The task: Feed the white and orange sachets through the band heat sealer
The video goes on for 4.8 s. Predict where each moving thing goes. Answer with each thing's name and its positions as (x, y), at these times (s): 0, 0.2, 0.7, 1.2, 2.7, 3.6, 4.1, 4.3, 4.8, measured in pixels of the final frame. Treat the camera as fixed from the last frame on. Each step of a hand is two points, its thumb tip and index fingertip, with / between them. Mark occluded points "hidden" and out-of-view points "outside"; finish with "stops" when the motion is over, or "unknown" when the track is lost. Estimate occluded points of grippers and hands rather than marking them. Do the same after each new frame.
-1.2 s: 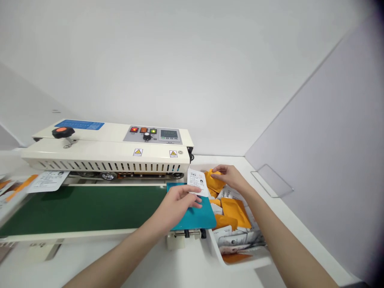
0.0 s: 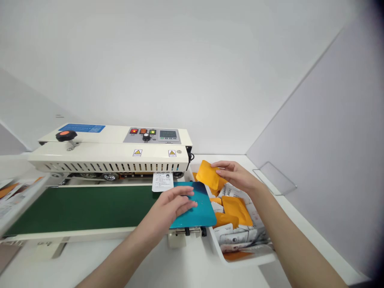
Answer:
orange sachet: (208, 176) (206, 180) (201, 181) (196, 179) (195, 178) (196, 180) (181, 178) (176, 179) (119, 180)
white sachet with red print: hidden hidden hidden hidden (208, 168) (212, 173) (211, 177) (211, 175) (217, 166)
left hand: (188, 196)/(192, 189) (199, 199)/(201, 189) (198, 193)/(201, 191) (195, 192)/(198, 188) (193, 193)/(196, 186) (191, 190)/(196, 186) (177, 191)/(179, 184) (173, 192)/(175, 183) (185, 199)/(191, 194)

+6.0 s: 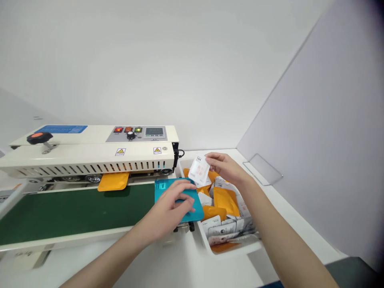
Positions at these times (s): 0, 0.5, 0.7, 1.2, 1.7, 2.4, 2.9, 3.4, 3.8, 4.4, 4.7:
white sachet with red print: (199, 170) (191, 182) (190, 185) (188, 187) (181, 189) (177, 180) (176, 178) (164, 177) (152, 178) stops
white sachet with red print: hidden hidden hidden (200, 174) (198, 176) (201, 170) (200, 180) (198, 177) (201, 172) (196, 180) (193, 180)
white sachet with red print: hidden hidden hidden hidden hidden hidden hidden hidden (213, 177) (210, 187) (214, 189)
left hand: (193, 198)/(198, 190) (189, 200)/(194, 195) (188, 200)/(194, 198) (186, 201)/(193, 201) (179, 197)/(185, 201) (176, 190)/(181, 188) (176, 191)/(180, 187) (167, 192)/(171, 182) (166, 194)/(172, 187) (193, 200)/(198, 194) (187, 192)/(192, 185)
right hand: (207, 159)/(204, 160) (200, 174)/(196, 173) (200, 177)/(195, 176) (197, 167)/(197, 164) (197, 175)/(195, 169) (201, 168)/(201, 162) (197, 176)/(196, 175) (197, 171)/(199, 174) (200, 163)/(203, 168) (197, 171)/(197, 177) (197, 174)/(196, 179)

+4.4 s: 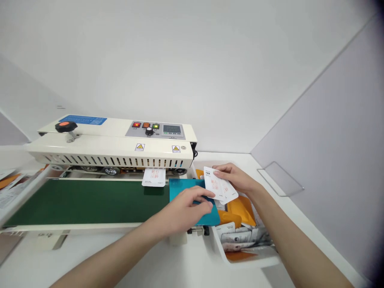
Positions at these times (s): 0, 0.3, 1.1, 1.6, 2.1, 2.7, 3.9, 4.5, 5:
white sachet with red print: (213, 182) (210, 182) (200, 178) (196, 174) (196, 173) (200, 178) (46, 179) stops
white sachet with red print: (228, 192) (232, 195) (222, 180) (213, 180) (213, 181) (214, 183) (220, 172) (209, 178) (207, 185)
left hand: (213, 203)/(217, 198) (207, 195)/(210, 188) (205, 196)/(210, 193) (202, 194)/(206, 187) (200, 193)/(203, 185) (200, 191)/(201, 185) (190, 195)/(194, 187) (207, 198)/(212, 196) (203, 201)/(207, 197)
right hand: (214, 173)/(213, 180) (214, 177)/(212, 182) (214, 166)/(212, 172) (213, 173)/(209, 169) (211, 178)/(207, 172) (213, 181)/(205, 175) (222, 166)/(218, 162) (219, 179)/(211, 170) (217, 176)/(209, 169)

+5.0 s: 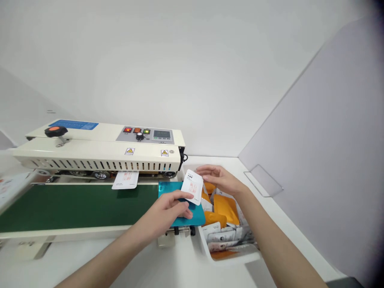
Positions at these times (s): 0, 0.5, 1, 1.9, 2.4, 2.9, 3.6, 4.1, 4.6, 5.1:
white sachet with red print: (192, 186) (186, 187) (184, 185) (181, 182) (173, 178) (162, 179) (94, 179) stops
white sachet with black print: hidden hidden hidden (197, 179) (197, 180) (202, 176) (196, 179) (194, 183) (192, 183) (189, 184)
left hand: (188, 202)/(193, 198) (179, 198)/(184, 197) (180, 197)/(184, 194) (178, 195)/(182, 189) (172, 191)/(175, 183) (162, 192)/(167, 183) (189, 198)/(193, 192) (191, 199)/(195, 191) (189, 197)/(194, 192) (186, 194)/(190, 191)
right hand: (203, 178)/(196, 172) (203, 183)/(196, 179) (198, 182)/(198, 187) (199, 185)/(207, 188) (198, 185)/(202, 189) (203, 174)/(204, 175) (202, 176)/(199, 169) (201, 179)/(199, 174) (197, 187)/(197, 193) (199, 192)/(201, 196)

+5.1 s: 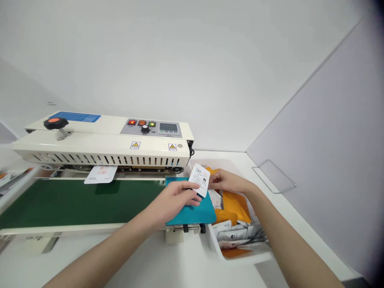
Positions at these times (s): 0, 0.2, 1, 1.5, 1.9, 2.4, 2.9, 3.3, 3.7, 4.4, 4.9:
white sachet with black print: (199, 180) (199, 180) (198, 179) (199, 179) (199, 178) (199, 179) (199, 177) (191, 177) (179, 178) (83, 177) (83, 177)
white sachet with red print: (214, 196) (214, 189) (209, 181) (210, 182) (210, 185) (209, 185) (209, 187) (208, 186) (208, 176) (202, 179) (199, 178)
left hand: (197, 191)/(200, 187) (196, 190)/(200, 187) (194, 189)/(198, 186) (194, 189)/(198, 186) (195, 189)/(198, 186) (195, 190)/(198, 186) (195, 187)/(198, 184) (185, 189)/(188, 181) (174, 191)/(177, 179) (202, 198)/(208, 198) (199, 196)/(205, 196)
right hand: (208, 189)/(210, 192) (208, 179)/(205, 178) (210, 175)/(207, 172) (210, 173)/(206, 174) (210, 175)/(208, 176) (209, 175)/(208, 176) (208, 179)/(206, 179) (208, 181)/(205, 181) (212, 170)/(210, 170) (214, 177)/(207, 174) (212, 175)/(207, 174)

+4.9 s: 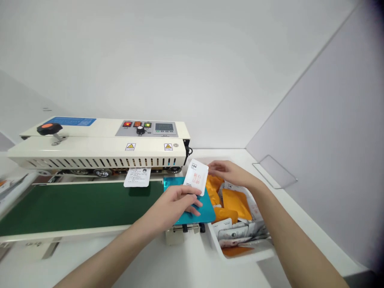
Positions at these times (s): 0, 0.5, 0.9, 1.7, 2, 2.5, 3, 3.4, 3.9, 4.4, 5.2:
white sachet with red print: (196, 177) (196, 178) (195, 177) (194, 177) (194, 177) (192, 178) (186, 177) (169, 176) (155, 178) stops
orange sachet: hidden (215, 176) (215, 176) (214, 170) (214, 172) (213, 172) (211, 174) (214, 170) (211, 171) (198, 175) (197, 178)
left hand: (197, 195)/(203, 195) (196, 195)/(202, 195) (195, 196)/(202, 194) (197, 194)/(202, 193) (197, 194)/(202, 193) (196, 194)/(201, 194) (189, 190)/(196, 189) (170, 187)/(178, 182) (195, 195)/(200, 189) (197, 193)/(205, 191) (196, 193)/(201, 193)
right hand: (210, 173)/(206, 173) (225, 215)/(213, 207) (215, 208)/(218, 206) (215, 165)/(214, 166) (216, 166)/(213, 162) (213, 168)/(213, 165) (213, 170)/(212, 166) (216, 164)/(213, 158) (215, 161)/(212, 157) (210, 174)/(208, 169) (208, 190)/(199, 179)

